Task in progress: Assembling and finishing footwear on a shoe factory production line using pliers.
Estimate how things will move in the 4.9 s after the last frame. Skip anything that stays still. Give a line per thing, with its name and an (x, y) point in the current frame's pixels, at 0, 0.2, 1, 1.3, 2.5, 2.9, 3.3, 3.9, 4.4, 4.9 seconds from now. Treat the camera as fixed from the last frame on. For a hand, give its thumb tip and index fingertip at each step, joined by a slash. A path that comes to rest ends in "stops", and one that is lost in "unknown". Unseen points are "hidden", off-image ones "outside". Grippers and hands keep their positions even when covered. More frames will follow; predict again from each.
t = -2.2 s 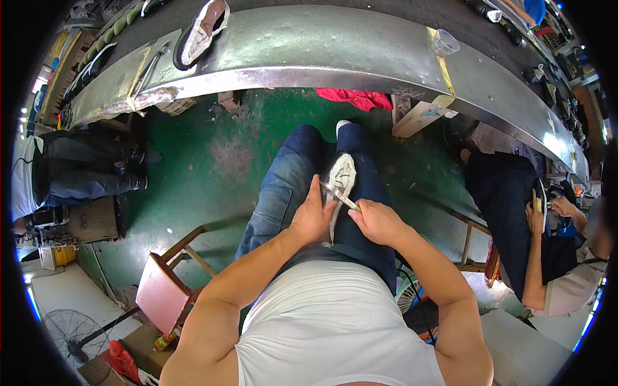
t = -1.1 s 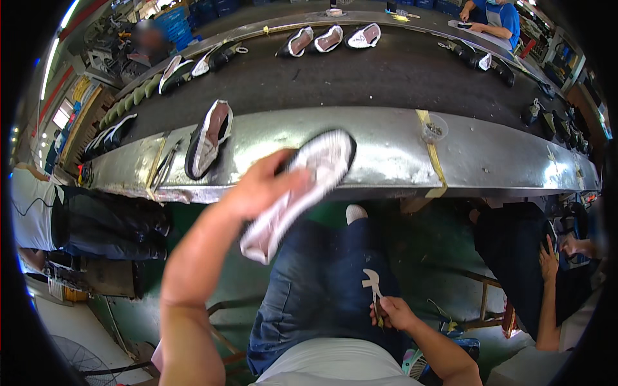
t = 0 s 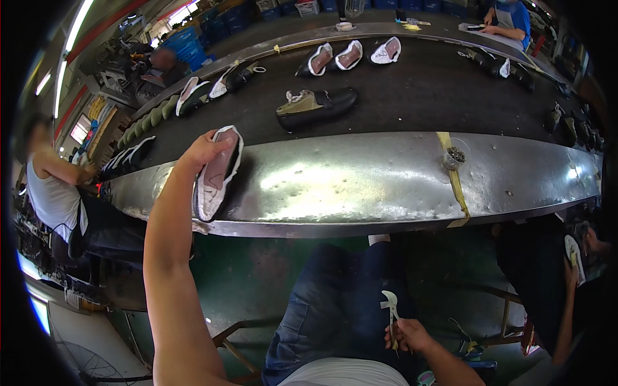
metal lasting pliers: (392, 317) (392, 317) (348, 342) (351, 336) (354, 314) (380, 321) (394, 328) (356, 337) (381, 324) (384, 301)
black and olive shoe on a last: (218, 174) (228, 210) (317, 331) (323, 330) (330, 325) (356, 316) (361, 316) (358, 304) stops
left hand: (230, 143)/(227, 133) (231, 183)/(235, 158) (310, 315)/(312, 293) (321, 313)/(320, 289) (326, 314)/(325, 286) (336, 336)/(343, 301) (347, 345)/(345, 309) (331, 305)/(339, 299) (337, 304)/(343, 298) (357, 315)/(355, 293)
right hand: (400, 319)/(386, 331) (399, 320)/(388, 331) (349, 362)/(350, 351) (351, 350)/(350, 345) (352, 337)/(363, 327) (364, 333)/(372, 321) (394, 347)/(397, 334) (361, 353)/(369, 347) (388, 346)/(388, 337) (396, 316)/(399, 309)

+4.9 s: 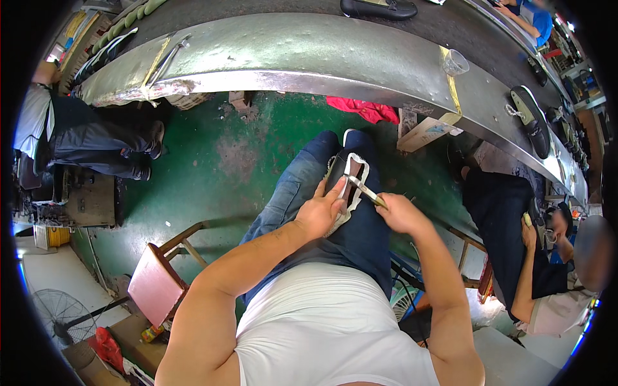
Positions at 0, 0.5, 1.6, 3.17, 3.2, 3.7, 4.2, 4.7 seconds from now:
metal lasting pliers: (367, 192) (359, 183) (331, 196) (357, 196) (355, 195) (362, 197) (380, 195) (360, 176)
black and olive shoe on a last: (345, 189) (345, 189) (322, 192) (341, 198) stops
left hand: (338, 201)/(339, 177) (341, 207)/(344, 186) (298, 204)/(302, 179) (325, 181)/(327, 172) (326, 180)/(328, 172) (343, 184)/(335, 170) (347, 179)/(337, 171) (350, 185)/(335, 174)
right hand: (378, 210)/(380, 205) (364, 192)/(368, 204) (335, 211)/(337, 210) (371, 215)/(377, 213) (369, 215)/(375, 212) (363, 217)/(367, 217) (380, 207)/(376, 214) (367, 187)/(376, 195)

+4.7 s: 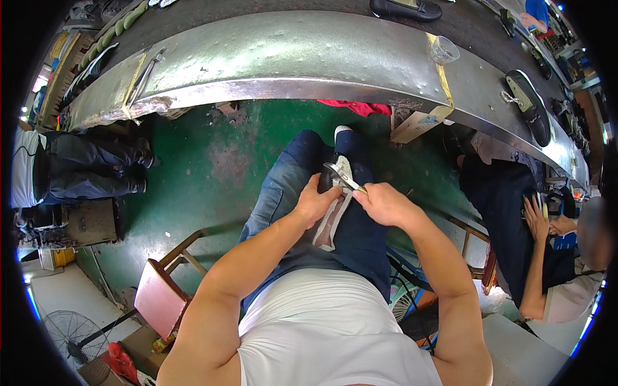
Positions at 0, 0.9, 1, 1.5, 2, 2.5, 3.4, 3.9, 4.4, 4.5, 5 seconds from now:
metal lasting pliers: (348, 180) (351, 226) (355, 227) (347, 214) (366, 212) (355, 242) (358, 238) stops
black and olive shoe on a last: (332, 203) (332, 201) (335, 202) (335, 202) (328, 201) (321, 120) (324, 106) (321, 96) (357, 54) (379, 24) (406, 8)
left hand: (340, 188)/(325, 176) (342, 190)/(327, 178) (343, 193)/(326, 176) (333, 224)/(309, 184) (324, 228)/(309, 184) (288, 105)/(333, 106) (296, 102)/(334, 94) (291, 87)/(331, 78) (314, 118)/(324, 117) (313, 124)/(322, 123) (280, 32)/(287, 29)
right hand: (356, 191)/(367, 198) (361, 244)/(366, 235) (364, 243)/(369, 236) (356, 230)/(364, 232) (368, 236)/(369, 242) (363, 259)/(373, 248) (310, 151)/(313, 119) (310, 108)/(312, 82) (399, 48)/(383, 45) (401, 14)/(395, 16) (395, 19)/(412, 4)

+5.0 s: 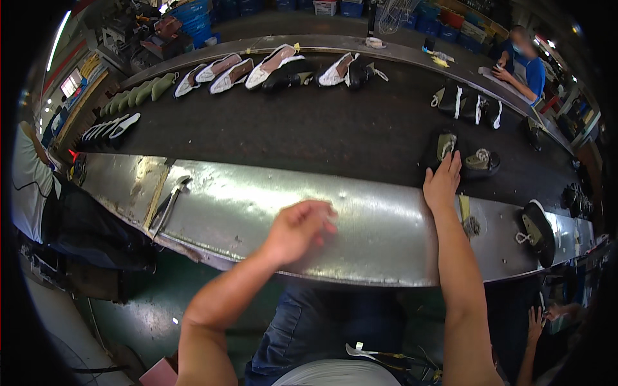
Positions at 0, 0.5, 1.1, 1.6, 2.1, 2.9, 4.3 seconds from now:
black shoe with white lining edge: (288, 76) (291, 73) (308, 71) (309, 77) (309, 77) (309, 77) (360, 125)
black shoe with white lining edge: (336, 70) (336, 70) (336, 70) (336, 70) (344, 66) (336, 100) (230, 198)
shoe with white edge and brown insole: (270, 66) (270, 66) (277, 72) (286, 82) stops
left hand: (323, 213)/(329, 203) (298, 88)/(285, 82) (338, 76)/(316, 71) (377, 93)/(360, 79) (373, 85)/(358, 80) (346, 115)/(322, 110) (229, 236)/(200, 214)
right hand: (430, 171)/(448, 152) (404, 178)/(412, 156) (402, 180)/(410, 160) (397, 180)/(405, 161) (392, 180)/(400, 163) (391, 172)/(396, 162) (387, 147)/(378, 146)

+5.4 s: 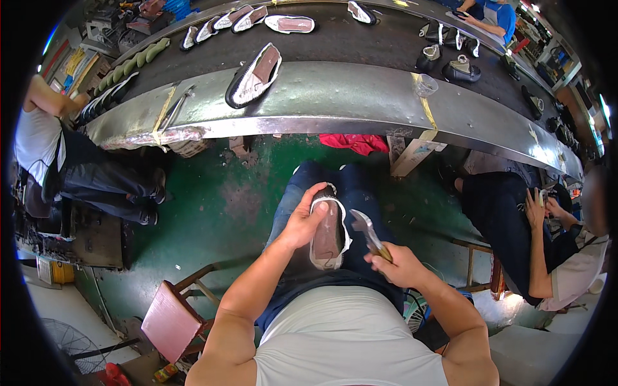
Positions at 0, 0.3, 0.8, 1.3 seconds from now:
metal lasting pliers: (372, 238) (355, 229) (351, 223) (353, 207)
right hand: (374, 259)/(374, 252) (355, 242)/(349, 242) (359, 240)/(362, 235) (358, 227)/(363, 230)

